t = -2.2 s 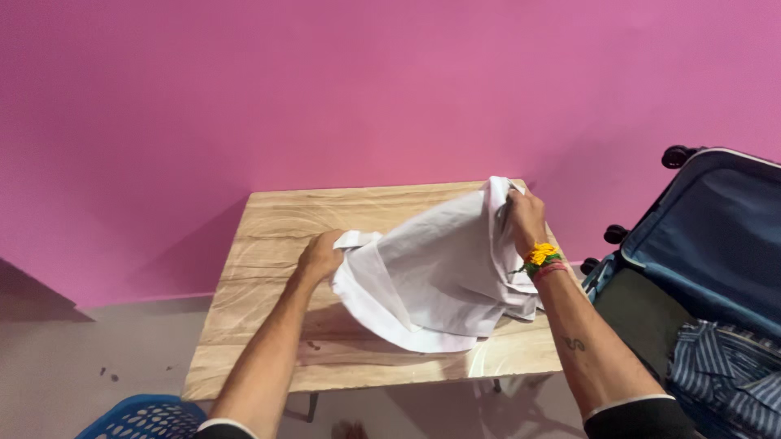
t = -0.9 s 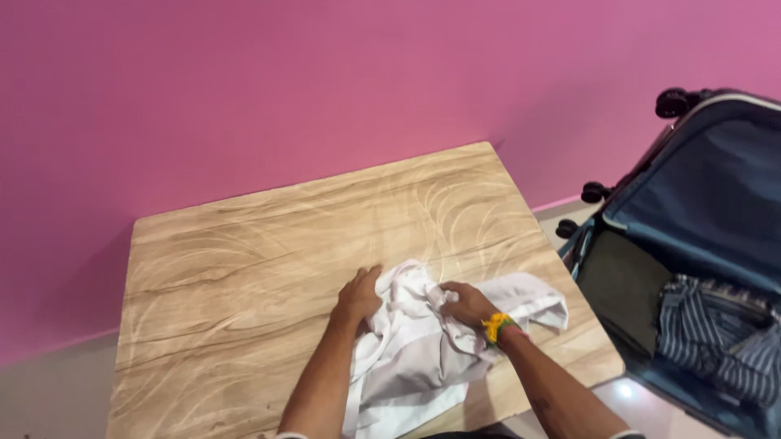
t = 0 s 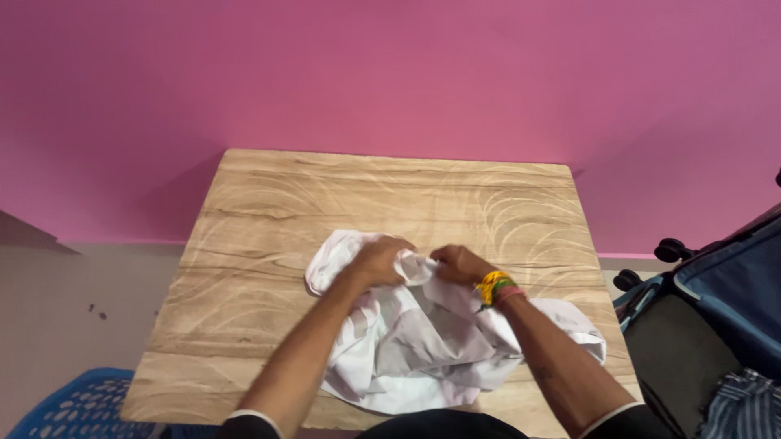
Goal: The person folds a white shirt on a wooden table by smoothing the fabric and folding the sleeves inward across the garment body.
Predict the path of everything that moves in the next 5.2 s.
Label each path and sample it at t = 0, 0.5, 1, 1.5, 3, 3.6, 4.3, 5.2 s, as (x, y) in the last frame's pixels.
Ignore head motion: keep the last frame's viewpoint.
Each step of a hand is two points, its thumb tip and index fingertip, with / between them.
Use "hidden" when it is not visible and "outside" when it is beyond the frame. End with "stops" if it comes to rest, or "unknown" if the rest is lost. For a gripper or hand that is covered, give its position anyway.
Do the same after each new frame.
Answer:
white and grey shirt: (421, 329) (411, 317) (418, 300) (417, 281) (402, 251) (406, 283) (404, 279) (381, 283)
left hand: (398, 281)/(409, 250) (389, 227)/(389, 225) (377, 242)/(370, 205) (410, 141)/(418, 140) (328, 191)/(324, 191) (329, 258)/(309, 214) (320, 268)/(316, 253) (312, 283)/(316, 267)
right hand: (436, 273)/(430, 260) (428, 262)/(445, 239) (460, 187)/(461, 192) (431, 195)/(436, 176) (413, 162)/(421, 119) (421, 294)/(422, 270) (402, 298)/(400, 294) (382, 301)/(376, 287)

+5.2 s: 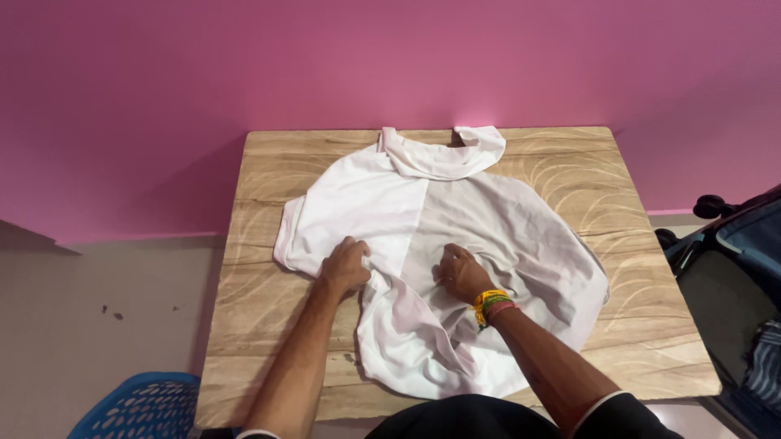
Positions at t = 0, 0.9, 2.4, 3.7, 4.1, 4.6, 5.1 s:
white and grey shirt: (437, 262) (442, 266) (457, 252) (456, 249) (456, 250) (459, 252) (472, 244)
left hand: (365, 269)/(366, 252) (469, 264)/(476, 233) (507, 223)/(505, 207) (520, 258)/(526, 219) (526, 267)/(527, 224) (530, 276)/(530, 220) (533, 282)/(535, 224)
right hand: (439, 281)/(432, 267) (568, 230)/(565, 224) (643, 198)/(639, 197) (575, 223)/(581, 226) (592, 227)/(580, 230) (670, 243)/(663, 243) (582, 221)/(575, 209)

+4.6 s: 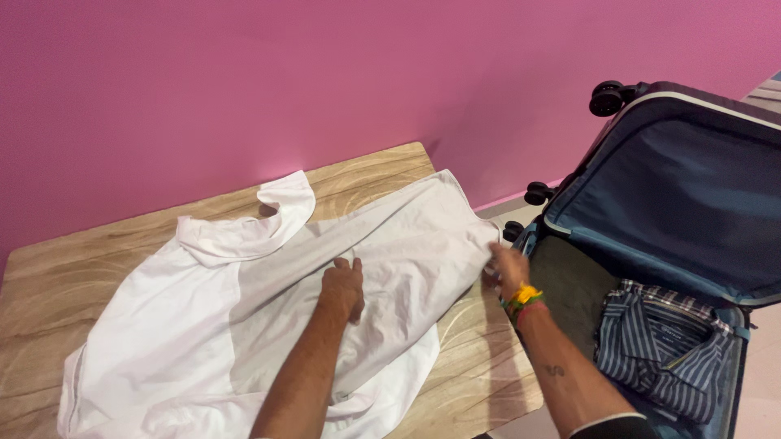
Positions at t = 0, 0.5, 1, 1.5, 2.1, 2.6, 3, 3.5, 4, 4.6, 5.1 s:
white and grey shirt: (278, 315) (281, 307) (274, 312) (264, 314) (301, 308) (296, 321) (300, 313) (324, 306) (318, 296) (322, 274) (327, 286)
left hand: (356, 322)/(352, 258) (365, 325)/(361, 259) (363, 329)/(358, 266) (361, 328)/(352, 260) (370, 321)/(357, 256) (372, 328)/(356, 253) (368, 320)/(349, 254) (330, 237)/(325, 214) (312, 219)/(308, 218) (331, 241)/(303, 203) (332, 277)/(332, 232)
right hand: (497, 245)/(494, 244) (393, 250)/(386, 238) (419, 262)/(426, 234) (411, 261)/(417, 254) (509, 257)/(512, 264) (494, 260)/(516, 241) (401, 246)/(398, 219) (411, 224)/(426, 221) (418, 213)/(414, 209) (421, 169)/(423, 150) (409, 247)/(414, 217)

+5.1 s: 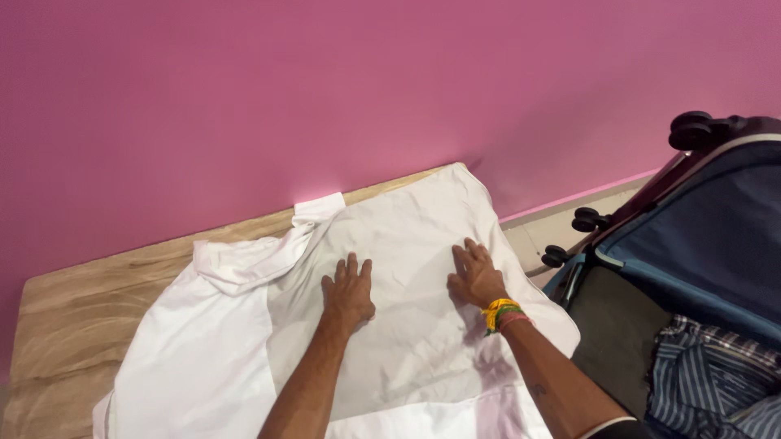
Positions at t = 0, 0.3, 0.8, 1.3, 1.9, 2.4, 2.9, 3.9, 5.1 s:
white and grey shirt: (360, 320) (357, 320) (342, 344) (336, 347) (334, 349) (334, 347) (335, 342) (342, 380) (336, 344)
left hand: (366, 312)/(368, 261) (365, 311)/(366, 291) (385, 393)/(371, 326) (367, 410)/(367, 341) (382, 426)/(375, 341) (396, 414)/(376, 342) (414, 417)/(391, 355) (477, 438)/(455, 379) (449, 432)/(451, 389)
right hand: (449, 279)/(456, 246) (434, 326)/(430, 291) (453, 347)/(451, 317) (468, 351)/(480, 317) (481, 401)/(474, 383) (480, 429)/(470, 402) (470, 411)/(467, 389) (452, 390)/(450, 382) (512, 356)/(497, 346)

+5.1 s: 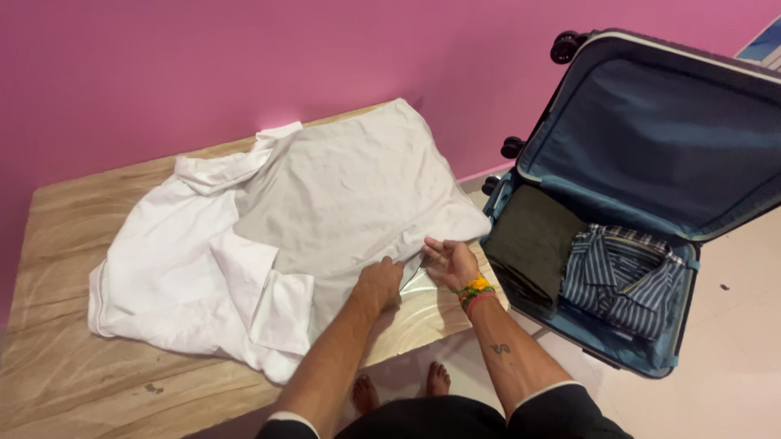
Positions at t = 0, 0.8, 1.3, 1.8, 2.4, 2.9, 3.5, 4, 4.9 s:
white and grey shirt: (299, 241) (291, 237) (301, 244) (298, 243) (294, 250) (305, 246) (309, 240) stops
left hand: (396, 303)/(397, 273) (380, 271)/(373, 278) (428, 281)/(414, 262) (438, 243)/(437, 242) (442, 255)/(441, 253) (408, 295)/(402, 253) (409, 307)/(409, 286) (381, 271)/(384, 237) (387, 286)/(365, 230)
right hand: (448, 246)/(436, 242) (440, 253)/(438, 252) (469, 224)/(468, 227) (476, 235)/(471, 231) (471, 245)/(466, 247) (514, 274)/(510, 273) (425, 268)/(422, 245) (426, 243)/(427, 223) (410, 243)/(411, 213)

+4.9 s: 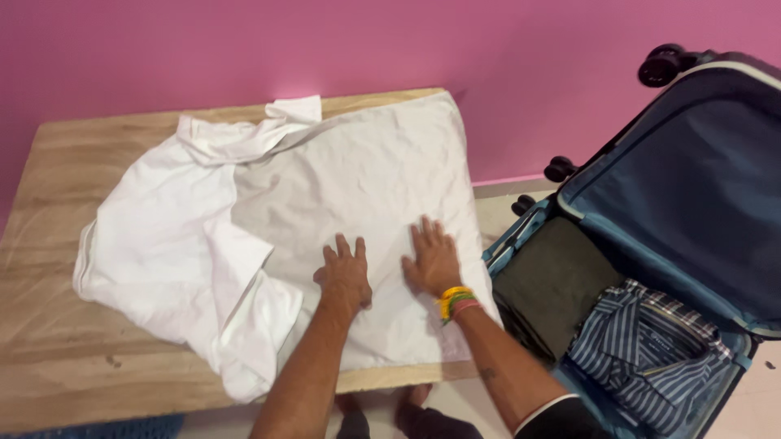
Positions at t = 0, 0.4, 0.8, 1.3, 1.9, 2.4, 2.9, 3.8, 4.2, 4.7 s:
white and grey shirt: (299, 241) (297, 241) (303, 241) (303, 244) (299, 247) (309, 245) (295, 245) (287, 241) (255, 242) (261, 249)
left hand: (367, 307)/(357, 238) (366, 301)/(349, 238) (320, 321)/(311, 260) (296, 318)/(290, 268) (268, 317)/(263, 279) (238, 274)/(232, 259) (145, 250)/(117, 238) (93, 233)/(77, 230) (129, 254)/(130, 232) (148, 290)/(149, 278)
right hand: (406, 259)/(416, 225) (382, 284)/(381, 251) (409, 275)/(421, 244) (352, 312)/(361, 268) (319, 295)/(317, 273) (307, 257)/(321, 240) (248, 214)/(266, 184) (186, 239)/(196, 204) (179, 216)/(210, 191) (202, 243)/(217, 237)

